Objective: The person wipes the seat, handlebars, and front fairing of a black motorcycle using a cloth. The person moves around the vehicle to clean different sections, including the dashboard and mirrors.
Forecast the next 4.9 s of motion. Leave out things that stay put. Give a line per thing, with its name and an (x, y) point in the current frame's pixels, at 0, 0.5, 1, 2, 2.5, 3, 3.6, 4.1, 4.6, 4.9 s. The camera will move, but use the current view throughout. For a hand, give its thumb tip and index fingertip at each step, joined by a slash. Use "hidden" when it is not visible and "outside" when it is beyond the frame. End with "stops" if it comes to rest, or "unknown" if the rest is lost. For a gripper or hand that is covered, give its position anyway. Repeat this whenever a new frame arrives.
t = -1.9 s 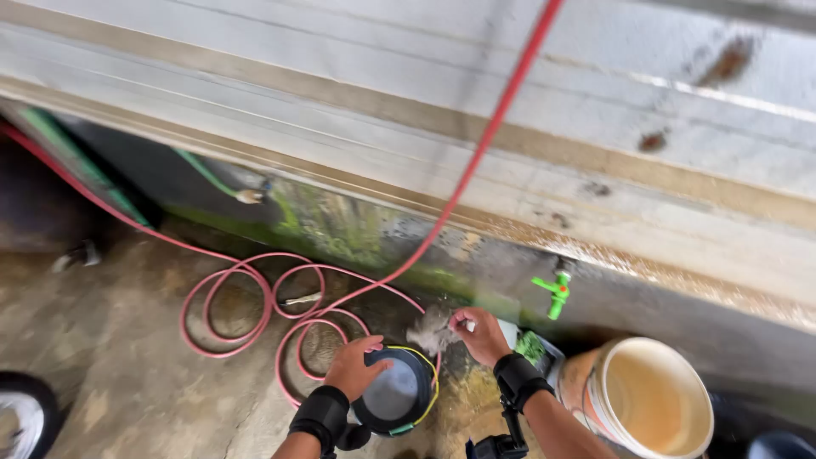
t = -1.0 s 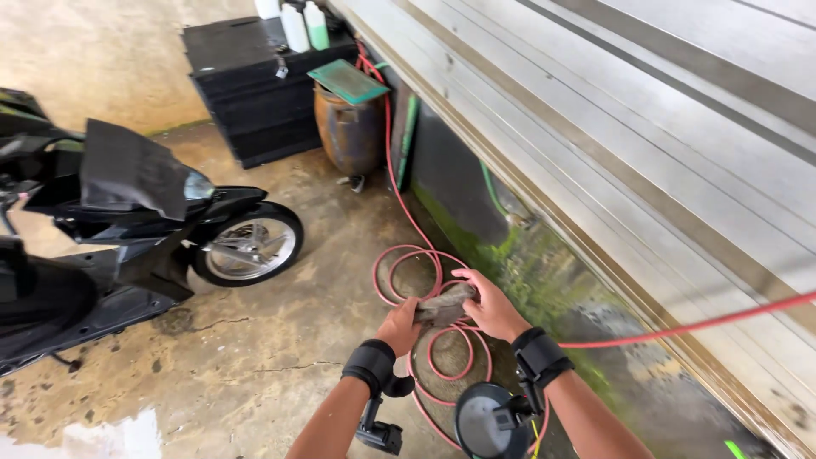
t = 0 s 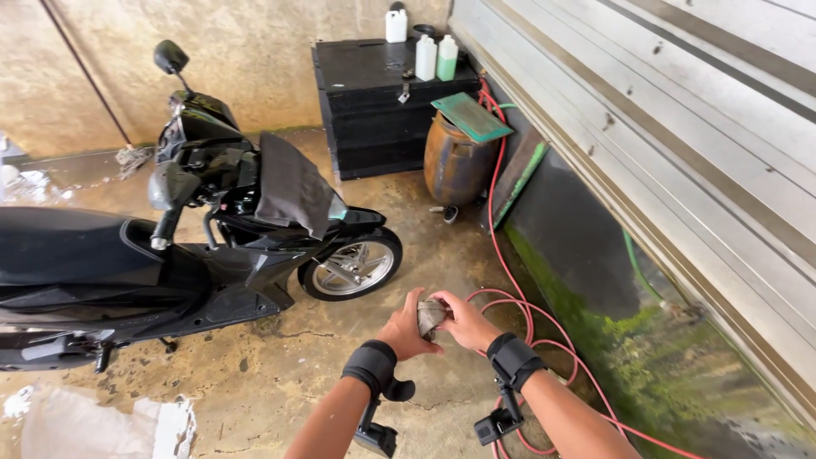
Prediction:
light grey wiping cloth: (431, 316) (400, 301) (393, 350) (385, 373) (382, 378) (385, 376) stops
left hand: (441, 354)/(426, 288) (392, 314)/(392, 291) (386, 356)/(386, 339) (383, 379)/(380, 373) (377, 379)/(375, 376) (376, 382)/(374, 376) (391, 371)/(388, 364) (381, 377)/(378, 374) (383, 378)/(380, 373) (384, 379)/(385, 372)
right hand: (438, 324)/(429, 300) (398, 316)/(394, 292) (393, 365)/(395, 351) (388, 384)/(390, 373) (385, 380)/(384, 373) (385, 390)/(381, 373) (391, 384)/(394, 379) (384, 383)/(388, 377) (389, 375)/(391, 371) (388, 371)/(387, 365)

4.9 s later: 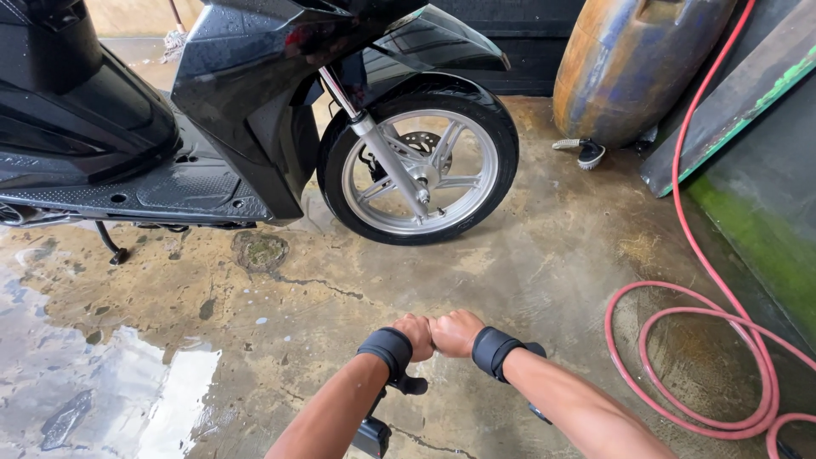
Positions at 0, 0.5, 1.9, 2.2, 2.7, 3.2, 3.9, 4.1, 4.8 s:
light grey wiping cloth: (431, 335) (436, 336) (426, 343) (426, 350) (438, 364) (440, 356) (431, 342) (431, 340) (438, 347)
left hand: (427, 346)/(431, 335) (428, 350)/(422, 328) (428, 351)/(418, 346) (428, 358)/(419, 345) (432, 385)/(434, 364) (429, 367)/(431, 348) (427, 351)/(419, 340) (429, 348)/(421, 336) (422, 353)/(422, 345)
right hand: (438, 337)/(437, 325) (433, 357)/(430, 328) (434, 346)/(434, 339) (428, 355)/(430, 333) (441, 383)/(444, 371) (438, 381)/(436, 354) (443, 350)/(446, 350) (443, 345)/(448, 344) (440, 370)/(435, 346)

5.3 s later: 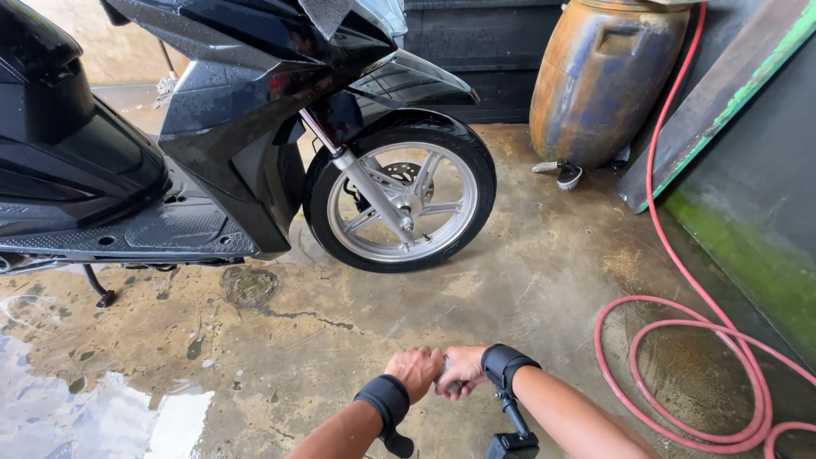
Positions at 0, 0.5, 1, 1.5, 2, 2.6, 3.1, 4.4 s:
light grey wiping cloth: (442, 370) (430, 366) (430, 365) (430, 364) (430, 362) (428, 366) (421, 352) (394, 332)
left hand: (434, 379)/(432, 361) (421, 375)/(419, 371) (428, 375)/(429, 369) (431, 371)/(427, 364) (432, 369)/(430, 362) (432, 391)/(424, 365) (415, 361)/(413, 337) (389, 342)/(380, 333)
right hand: (438, 392)/(441, 390) (431, 377)/(442, 370) (435, 365)/(433, 356) (432, 363)/(431, 353) (432, 356)/(434, 350) (437, 374)/(428, 356) (431, 372)/(425, 331) (446, 359)/(421, 339)

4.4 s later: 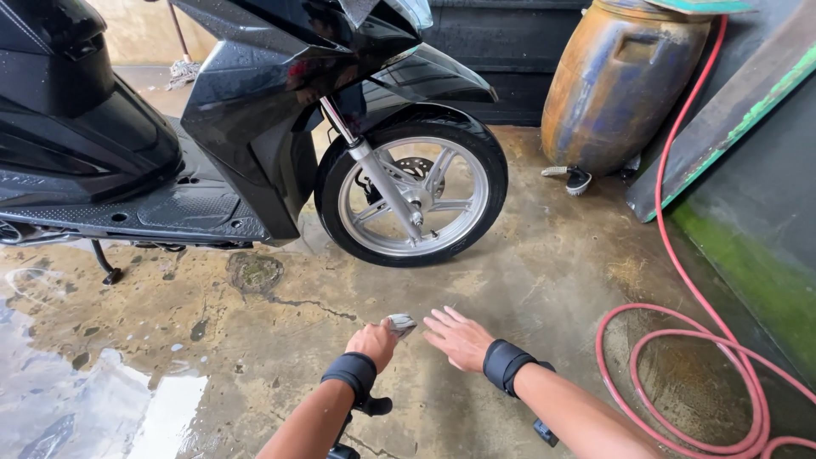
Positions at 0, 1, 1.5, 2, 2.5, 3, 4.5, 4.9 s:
light grey wiping cloth: (400, 325) (416, 336) (419, 327) (425, 318) (426, 313) (410, 289) (428, 262) (424, 282)
left hand: (395, 335)/(387, 325) (411, 331)/(403, 336) (413, 334)/(418, 309) (405, 320)/(408, 294) (415, 290)/(413, 280) (405, 246)/(405, 239) (372, 233)/(376, 227) (363, 227)/(368, 224)
right hand: (451, 353)/(427, 333) (441, 341)/(440, 324) (430, 326)/(428, 309) (444, 311)/(444, 294) (446, 314)/(441, 296) (418, 283)/(424, 274) (478, 235)/(473, 234) (465, 247)/(464, 242)

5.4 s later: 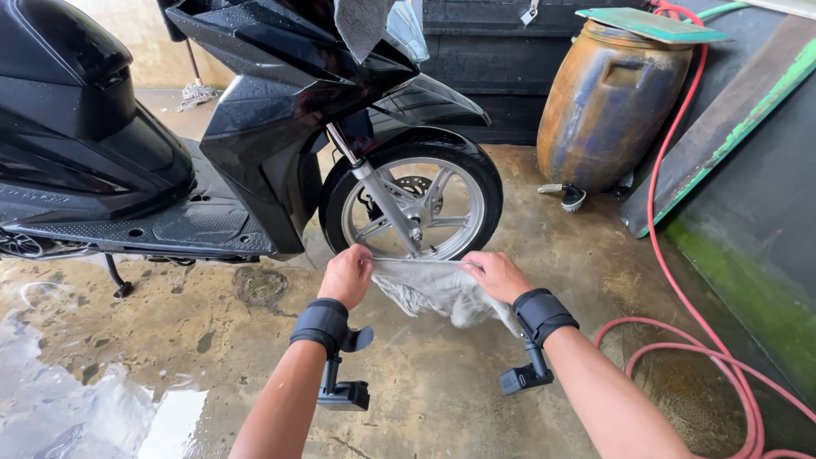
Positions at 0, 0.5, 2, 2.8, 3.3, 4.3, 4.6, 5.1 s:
light grey wiping cloth: (433, 289) (430, 309) (448, 291) (436, 296) (429, 298) stops
left hand: (367, 261)/(367, 254) (369, 277)/(368, 265) (397, 319)/(396, 306) (374, 308)/(370, 299) (358, 277)/(349, 268) (351, 280)/(360, 267) (351, 281)/(359, 270) (364, 284)/(362, 278)
right hand: (463, 264)/(463, 264) (455, 270)/(466, 279) (466, 235)/(460, 246) (488, 245)/(489, 255) (489, 263)/(490, 267) (491, 269)/(486, 260) (488, 270)/(486, 258) (492, 273)/(493, 269)

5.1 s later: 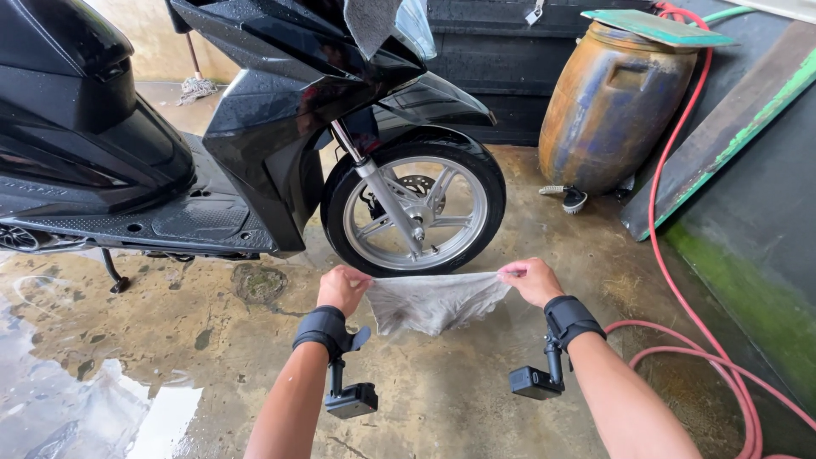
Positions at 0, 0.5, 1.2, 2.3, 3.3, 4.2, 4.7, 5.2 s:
light grey wiping cloth: (433, 301) (462, 317) (462, 320) (430, 312) (409, 326) (421, 322) (429, 274) (394, 190)
left hand: (371, 283)/(368, 277) (398, 313)/(408, 303) (393, 340)/(428, 326) (414, 342)/(390, 273) (416, 318)/(378, 280) (387, 317)/(382, 307) (392, 264)/(382, 249) (343, 207)/(345, 172)
right hand: (499, 276)/(500, 272) (518, 272)/(518, 271) (509, 277)/(508, 279) (450, 297)/(448, 290) (419, 327)/(416, 309) (445, 300)/(441, 296) (468, 259)/(461, 264) (441, 183)/(425, 167)

